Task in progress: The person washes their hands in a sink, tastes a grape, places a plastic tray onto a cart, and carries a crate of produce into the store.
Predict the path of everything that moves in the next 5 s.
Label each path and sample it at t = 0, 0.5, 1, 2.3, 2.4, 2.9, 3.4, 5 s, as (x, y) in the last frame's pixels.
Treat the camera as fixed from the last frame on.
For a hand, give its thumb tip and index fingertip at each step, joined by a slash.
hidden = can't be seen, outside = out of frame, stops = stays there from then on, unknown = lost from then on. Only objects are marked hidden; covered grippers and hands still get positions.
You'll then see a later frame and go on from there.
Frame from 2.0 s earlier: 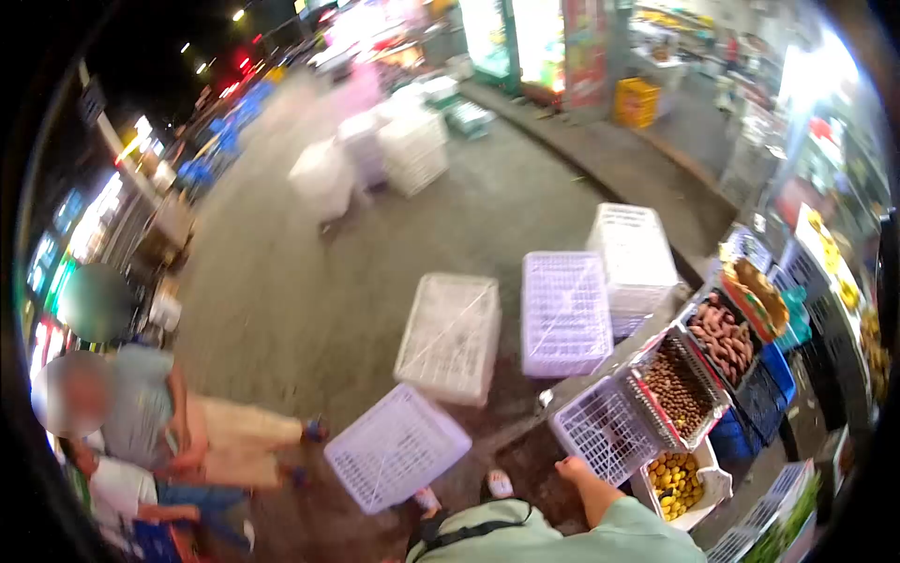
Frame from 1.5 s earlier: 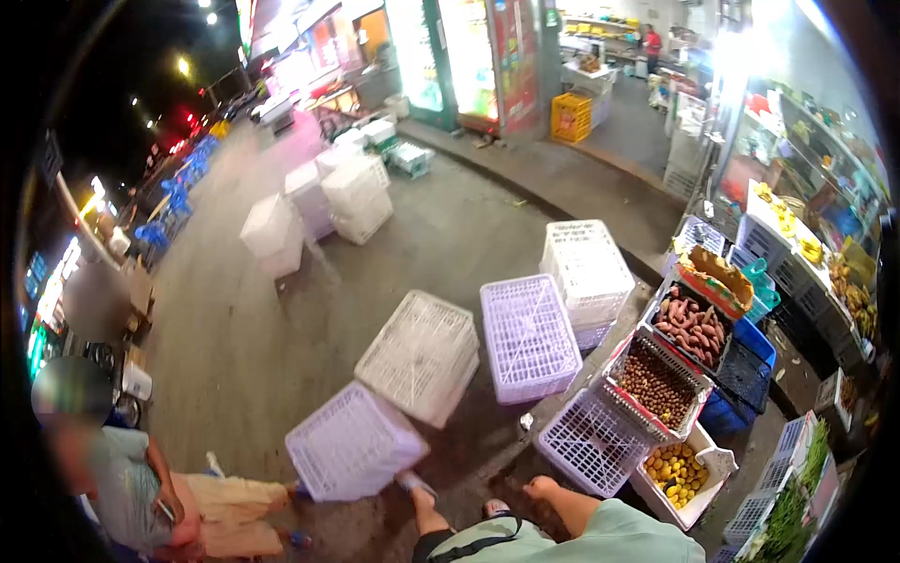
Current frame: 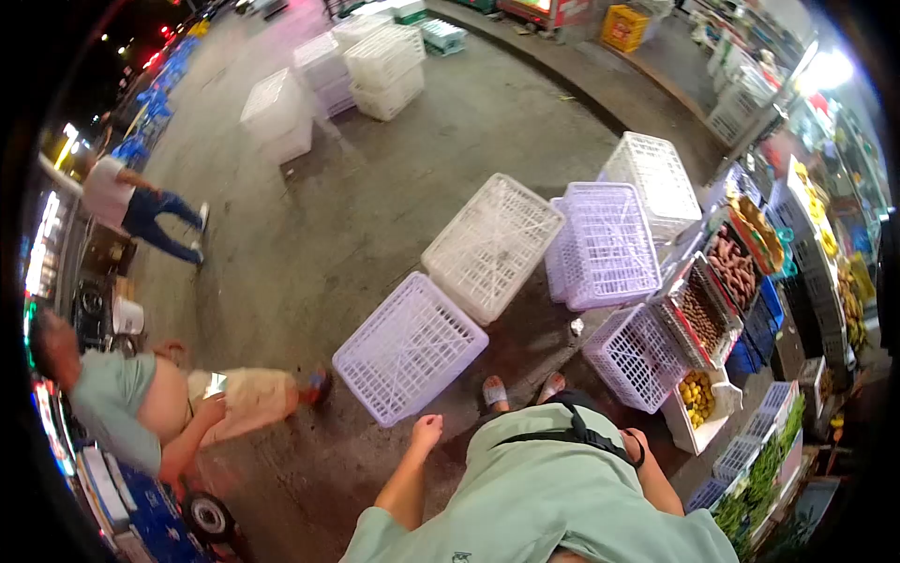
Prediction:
left hand: (440, 415)/(441, 420) (438, 440)/(436, 443) (433, 483)/(428, 479) (294, 458)/(297, 460) (300, 458)/(301, 455) (291, 452)/(289, 454) (387, 454)/(385, 444) (470, 371)/(465, 366)
right hand: (618, 430)/(617, 431) (598, 413)/(598, 414) (577, 478)/(576, 481) (424, 475)/(434, 472) (436, 490)/(446, 491) (441, 519)/(444, 516) (493, 513)/(492, 515) (468, 504)/(462, 501)

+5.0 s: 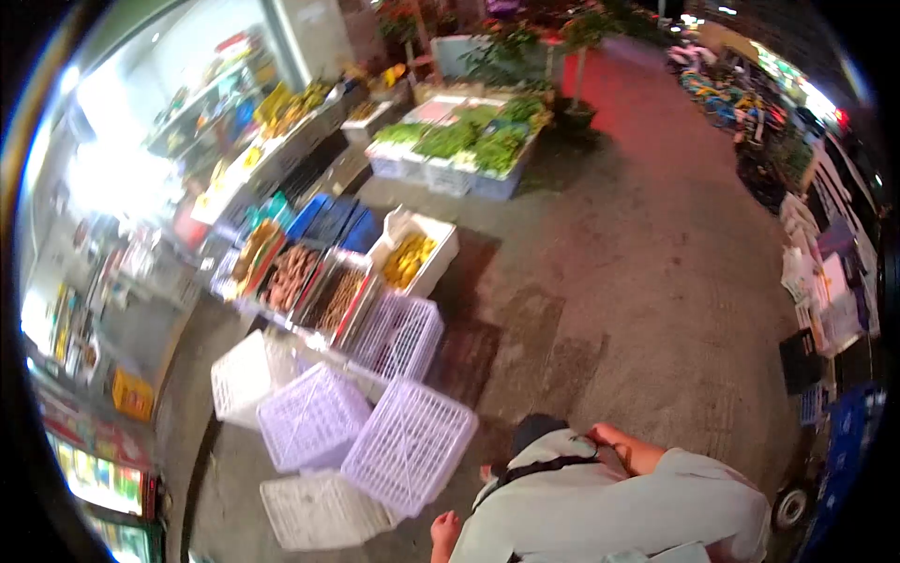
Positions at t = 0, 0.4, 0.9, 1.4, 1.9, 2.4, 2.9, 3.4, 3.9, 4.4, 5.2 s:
left hand: (453, 512)/(453, 515) (456, 544)/(459, 546) (462, 515)/(464, 520) (459, 495)/(460, 502) (435, 442)/(437, 446) (399, 411)/(403, 415) (427, 428)/(435, 429) (461, 392)/(475, 392) (465, 400)/(476, 398) (454, 406)/(466, 402) (450, 418)/(465, 420)
right hand: (586, 437)/(587, 441) (551, 415)/(556, 413) (546, 410)/(548, 405) (553, 382)/(559, 383) (511, 330)/(517, 332) (498, 311)/(503, 314) (427, 298)/(431, 297) (406, 297)/(408, 296) (417, 313)/(420, 307) (417, 314)/(423, 311) (438, 303)/(442, 297)

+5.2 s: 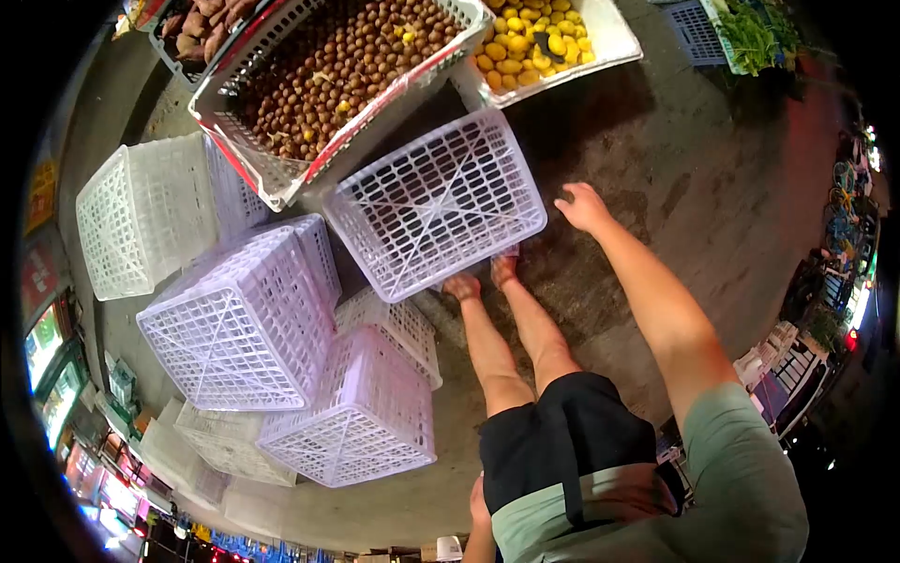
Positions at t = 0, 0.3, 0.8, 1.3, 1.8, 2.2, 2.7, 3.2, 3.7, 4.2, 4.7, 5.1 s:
purple plastic crate: (435, 204) (433, 207) (428, 229) (663, 201) (669, 226) stops
red-rimmed white crate of small brown fruit: (337, 77) (337, 77) (337, 77) (337, 77) (337, 77) (337, 77) (337, 77) (323, 59) (336, 76) (335, 82) (183, 197) (60, 281)
left hand: (485, 476)/(497, 472) (499, 479)/(505, 476) (509, 472)/(513, 465) (509, 437)/(508, 429) (491, 473)/(491, 462) (462, 462)/(469, 458) (378, 423)/(389, 419) (308, 277)/(315, 279) (240, 140)/(243, 152) (230, 156)/(240, 166) (106, 374)/(121, 378) (95, 443)/(113, 441)
right hand: (558, 202)/(567, 185) (511, 174)/(520, 169) (473, 243)/(490, 238) (754, 266)/(763, 260) (548, 333)/(553, 298) (579, 293)/(589, 271) (518, 116)/(528, 102) outside outside outside outside unknown

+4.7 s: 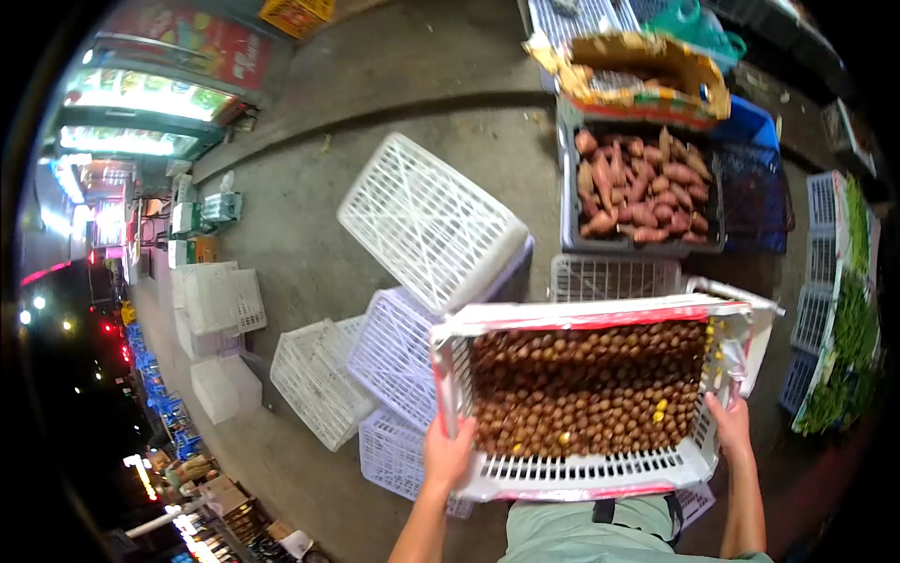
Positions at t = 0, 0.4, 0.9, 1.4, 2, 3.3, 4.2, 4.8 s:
red-rimmed white crate of small brown fruit: (588, 397) (553, 377) (616, 331) (662, 348) (644, 331) (411, 166) (447, 112) (449, 98)
left hand: (469, 419)/(460, 417) (389, 430)/(393, 429) (414, 339)/(418, 333) (522, 333)/(525, 315) (504, 287)/(503, 277) (275, 216)/(281, 228) (300, 108)/(303, 121) (289, 68)/(290, 86)
right hand: (711, 394)/(716, 380) (704, 387)/(710, 395) (739, 421)/(729, 437) (736, 462)/(720, 474) (730, 445)/(716, 457) (477, 90)/(504, 106) (579, 32)/(588, 54) (597, 11)/(606, 31)

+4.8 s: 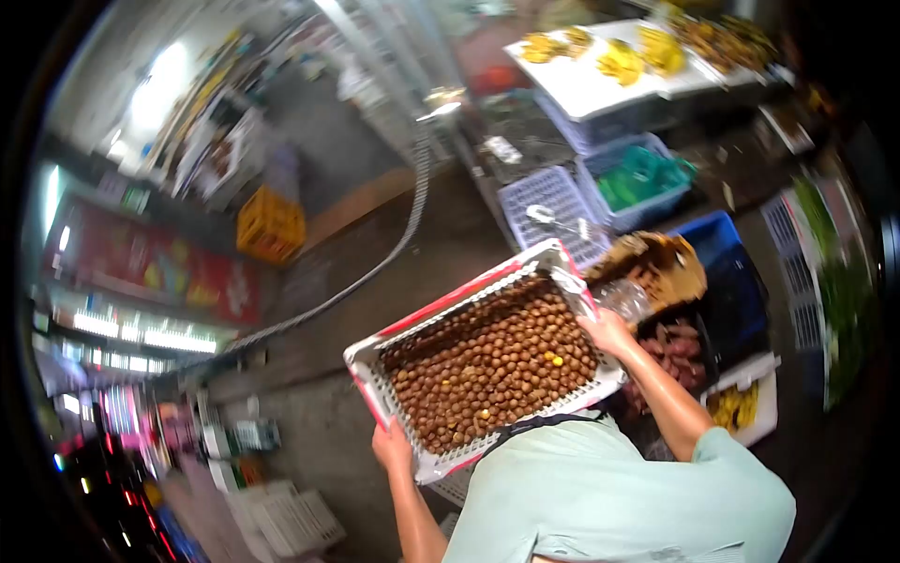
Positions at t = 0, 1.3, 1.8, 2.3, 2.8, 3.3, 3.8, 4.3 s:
red-rimmed white crate of small brown fruit: (485, 363) (333, 359) (265, 334) (239, 292) (238, 229) (222, 203) (234, 107) (223, 86)
left hand: (392, 418)/(394, 422) (277, 408)/(284, 422) (216, 376)/(224, 389) (196, 341)/(202, 351) (195, 267)/(200, 275) (189, 236)/(193, 242) (198, 144)/(202, 149) (202, 113)/(204, 118)
right hand: (580, 319)/(588, 323) (433, 299)/(445, 308) (366, 270)/(376, 280) (308, 227)/(324, 234) (305, 166)/(316, 170) (270, 159)/(279, 163) (278, 66)/(286, 69) (248, 47)/(251, 51)

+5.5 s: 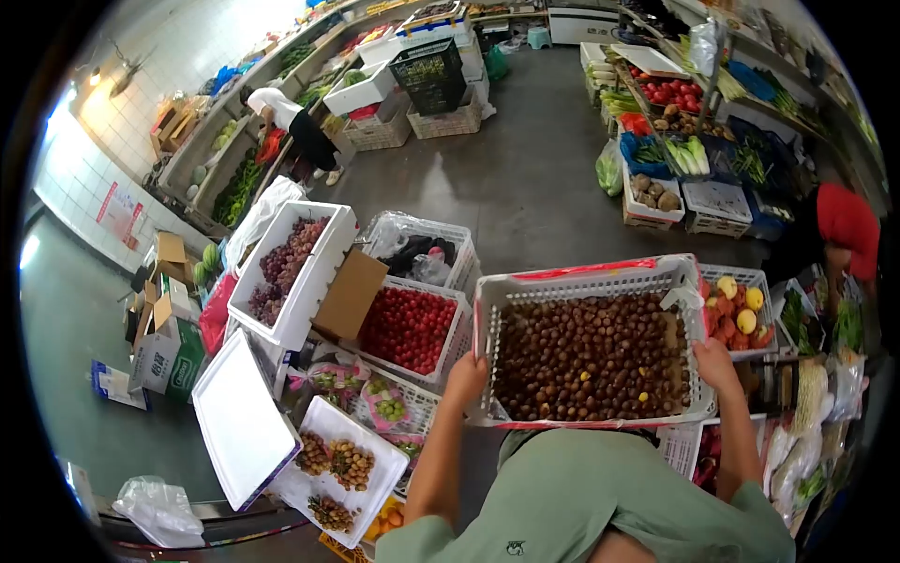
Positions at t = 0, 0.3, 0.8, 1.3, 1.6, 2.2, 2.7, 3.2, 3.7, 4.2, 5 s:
red-rimmed white crate of small brown fruit: (591, 345) (599, 247) (566, 150) (514, 96) (486, 82) (443, 62) (413, 50) (410, 67) (420, 63) (422, 62) (424, 48)
left hand: (483, 359)/(478, 362) (506, 248)/(503, 254) (487, 167)/(483, 175) (452, 141)/(450, 151) (436, 119)/(435, 127) (402, 95)/(403, 101) (380, 87)/(381, 93) (382, 94)/(382, 100) (395, 75)/(394, 78) (396, 73)/(395, 77) (420, 52)/(421, 51)
right hand: (696, 342)/(699, 354) (709, 274)/(711, 289) (657, 181)/(662, 194) (577, 90)/(583, 99) (554, 79)/(560, 87) (502, 54)/(507, 61) (448, 37)/(454, 41) (454, 56)/(458, 60) (464, 68)/(465, 72) (460, 63)/(463, 67) (477, 78)/(477, 84)

